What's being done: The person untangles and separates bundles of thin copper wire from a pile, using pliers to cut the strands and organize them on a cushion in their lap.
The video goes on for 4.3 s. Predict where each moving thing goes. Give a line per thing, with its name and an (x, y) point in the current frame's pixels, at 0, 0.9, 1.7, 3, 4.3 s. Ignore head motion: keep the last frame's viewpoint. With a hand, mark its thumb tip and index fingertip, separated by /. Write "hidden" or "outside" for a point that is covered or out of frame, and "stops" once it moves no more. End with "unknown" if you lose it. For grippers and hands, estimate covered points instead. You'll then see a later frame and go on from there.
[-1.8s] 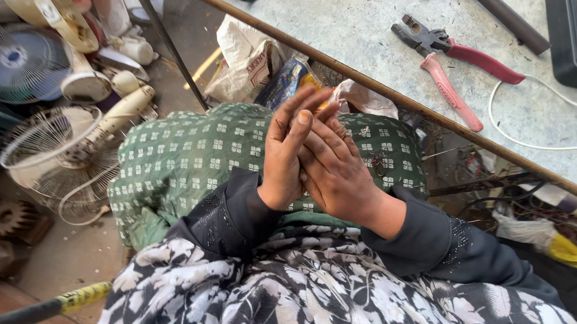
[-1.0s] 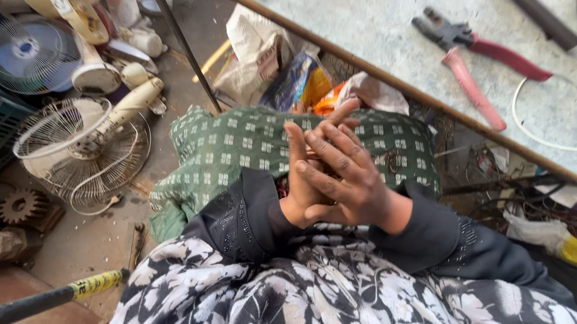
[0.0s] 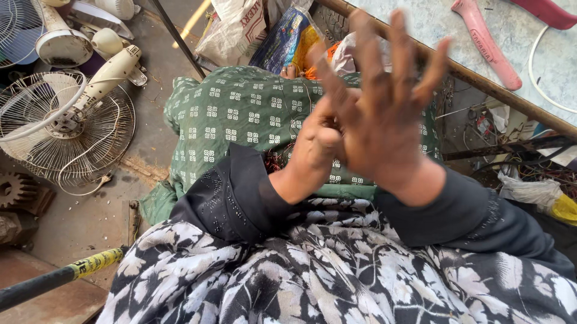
dark brown wire ball: hidden (396, 109) (407, 67) (399, 134) (410, 116)
left hand: (323, 135)/(363, 90) (356, 135)/(360, 100) (349, 138)/(349, 101) (339, 127)/(337, 101) (338, 134)/(349, 122)
right hand: (315, 133)/(325, 53) (355, 102)/(380, 89) (393, 78)/(403, 52) (383, 136)/(383, 124) (386, 114)/(389, 106)

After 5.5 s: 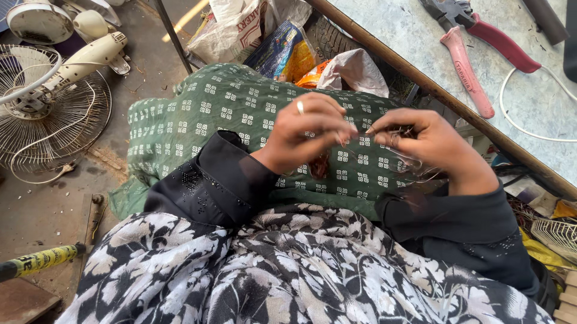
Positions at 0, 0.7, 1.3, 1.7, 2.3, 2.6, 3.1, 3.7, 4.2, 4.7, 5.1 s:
red copper wire bundle: (319, 167) (319, 167) (319, 167) (319, 167) (318, 157) (325, 156) (327, 136) (340, 131) (330, 128) (343, 147) (329, 173)
dark brown wire ball: (401, 135) (382, 121) (386, 127) (383, 141) (388, 156) (398, 144) (403, 136) (407, 130) (369, 153) (400, 142) (420, 111)
loose tangle of wire strands: (417, 169) (403, 131) hidden hidden (234, 28) (241, 32) (228, 100) (299, 149) (285, 159) (255, 116) (275, 52)
left hand: (347, 137)/(354, 128) (303, 78)/(311, 90) (332, 126)/(329, 78) (271, 52)/(287, 52) (259, 48)/(279, 43) (297, 67)/(313, 101) (329, 117)/(333, 84) (339, 140)/(352, 117) (328, 124)/(338, 103) (349, 168)/(361, 105) (337, 143)/(370, 105)
right hand: (376, 140)/(372, 131) (385, 109)/(365, 119) (383, 118)/(371, 123) (365, 150)/(362, 140) (368, 162)/(369, 149) (373, 144)/(376, 137) (375, 133)/(383, 126) (396, 132)/(394, 123) (349, 162)/(354, 137) (372, 143)/(377, 145) (404, 105)/(400, 115)

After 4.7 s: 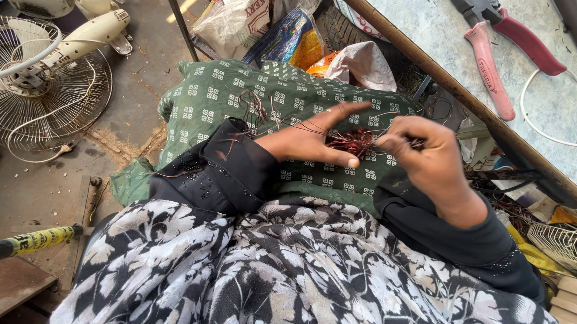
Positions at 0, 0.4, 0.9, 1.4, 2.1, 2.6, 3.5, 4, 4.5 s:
pink-handled pliers: (489, 25) (489, 25) (489, 25) (489, 25) (475, 19) outside (388, 176) (376, 175) (385, 182)
red copper wire bundle: (352, 144) (337, 169) (328, 148) (331, 147) (332, 153) (327, 151) (350, 146) (353, 160) (360, 154)
dark brown wire ball: (415, 142) (436, 111) (379, 142) (286, 183) stops
loose tangle of wire strands: (261, 106) (288, 40) (267, 57) (268, 35) (275, 23) (280, 14) (272, 46) (281, 95) (292, 202)
left hand: (356, 166)/(372, 101) (348, 139)/(383, 102) (341, 104)/(347, 94) (335, 100)/(339, 95) (343, 115)/(349, 113) (333, 106)/(338, 104) (349, 111)/(353, 106) (367, 137)/(364, 130) (380, 158)/(372, 149)
right hand: (382, 141)/(386, 143) (417, 104)/(411, 114) (360, 165)/(365, 137) (333, 188)/(307, 149) (496, 57)/(516, 19) (501, 32)/(510, 20) (375, 201)/(385, 178) (444, 198)/(369, 175) (371, 223)/(376, 178)

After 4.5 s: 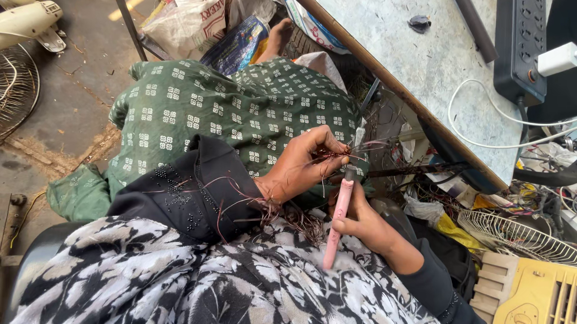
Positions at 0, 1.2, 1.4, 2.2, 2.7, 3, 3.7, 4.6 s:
pink-handled pliers: (348, 183) (345, 186) (348, 187) (344, 193) (341, 195) (339, 196) (343, 194) (339, 191)
red copper wire bundle: (325, 157) (317, 171) (306, 169) (311, 167) (300, 175) stops
dark brown wire ball: (305, 221) (285, 214) (263, 198) (270, 194) (248, 180) (250, 188) (265, 207) (269, 220)
loose tangle of wire strands: (263, 207) (277, 63) (279, 37) (300, 42) (305, 48) (317, 52) (317, 51) (323, 58)
left hand: (343, 161)/(335, 153) (323, 131)/(317, 129) (318, 128)/(312, 125) (324, 136)/(322, 131) (323, 137)/(321, 137) (327, 151)/(320, 151) (327, 156)/(323, 151) (329, 157)/(317, 147)
right hand: (337, 221)/(339, 180) (341, 196)/(322, 174) (344, 195)/(326, 172) (337, 210)/(330, 181) (334, 214)/(340, 174) (331, 215)/(332, 182) (338, 204)/(319, 199) (335, 210)/(334, 181)

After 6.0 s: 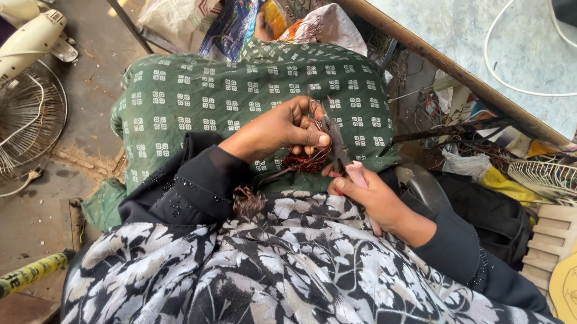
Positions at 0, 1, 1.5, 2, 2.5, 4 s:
pink-handled pliers: (346, 167) (364, 160) (356, 163) (346, 178) (386, 164) (373, 162)
red copper wire bundle: (305, 160) (307, 151) (307, 151) (307, 151) (318, 166) (277, 168)
dark brown wire ball: (248, 203) (243, 177) stops
loose tangle of wire strands: (288, 14) (218, 31) (272, 41) (327, 52) (383, 62) hidden
left hand: (324, 139)/(320, 120) (289, 88)/(291, 87) (300, 104)/(301, 90) (304, 105)/(301, 73) (326, 151)/(326, 156) (318, 109)/(328, 109)
right hand: (338, 181)/(328, 173) (365, 173)/(350, 165) (359, 186)/(353, 178) (353, 207)/(337, 177) (381, 188)/(374, 152) (369, 186)/(362, 156)

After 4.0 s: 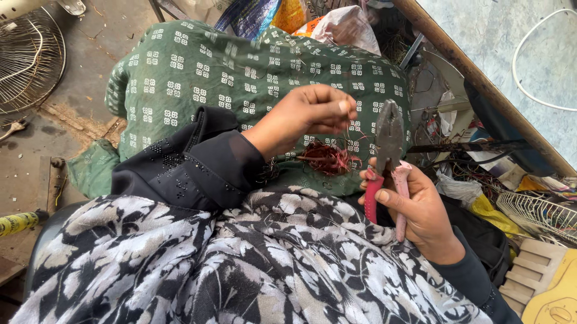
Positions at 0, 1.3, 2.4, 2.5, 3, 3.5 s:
pink-handled pliers: (388, 170) (370, 174) (345, 178) (350, 181) (353, 177) (355, 174)
loose tangle of wire strands: hidden (395, 52) (431, 90) (433, 78) hidden hidden
left hand: (346, 107)/(354, 110) (356, 102)/(368, 99) (371, 134)/(372, 125) (371, 131)/(373, 122) (348, 68)/(358, 67) (278, 16)/outside
right hand: (380, 193)/(376, 162) (371, 197)/(374, 154) (332, 199)/(337, 164) (334, 198)/(336, 173) (351, 204)/(338, 171) (358, 202)/(349, 177)

